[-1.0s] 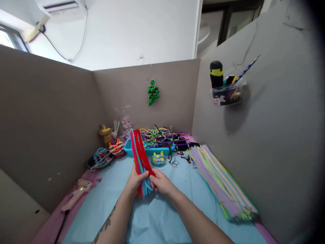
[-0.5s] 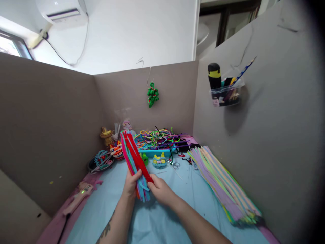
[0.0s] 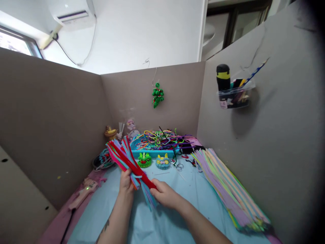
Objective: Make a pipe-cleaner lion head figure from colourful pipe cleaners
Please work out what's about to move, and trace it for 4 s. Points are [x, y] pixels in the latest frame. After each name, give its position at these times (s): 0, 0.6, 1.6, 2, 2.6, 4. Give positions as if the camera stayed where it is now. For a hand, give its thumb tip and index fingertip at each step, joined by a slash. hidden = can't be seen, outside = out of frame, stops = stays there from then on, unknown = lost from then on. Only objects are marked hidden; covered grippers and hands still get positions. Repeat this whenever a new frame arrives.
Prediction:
bundle of multicoloured pipe cleaners: [131, 163] [123, 161] [106, 160] [99, 163] [135, 165] [120, 165]
small bunch of mostly red pipe cleaners: [137, 168] [140, 168] [166, 164] [138, 183] stops
right hand: [152, 190]/[149, 191] [151, 189]/[149, 188] [185, 187]/[183, 187] [155, 191]/[156, 184] [151, 179]/[147, 180] [164, 188]/[157, 187]

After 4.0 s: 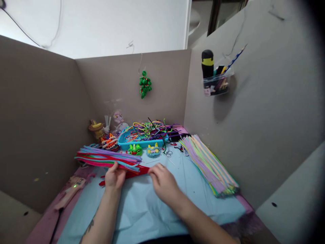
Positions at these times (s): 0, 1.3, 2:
bundle of multicoloured pipe cleaners: [109, 159] [118, 158] [121, 154]
left hand: [117, 160]/[118, 151] [126, 161]/[129, 154] [134, 164]/[138, 158]
right hand: [154, 174]/[148, 174] [151, 165]/[146, 168] [138, 167]/[136, 166]

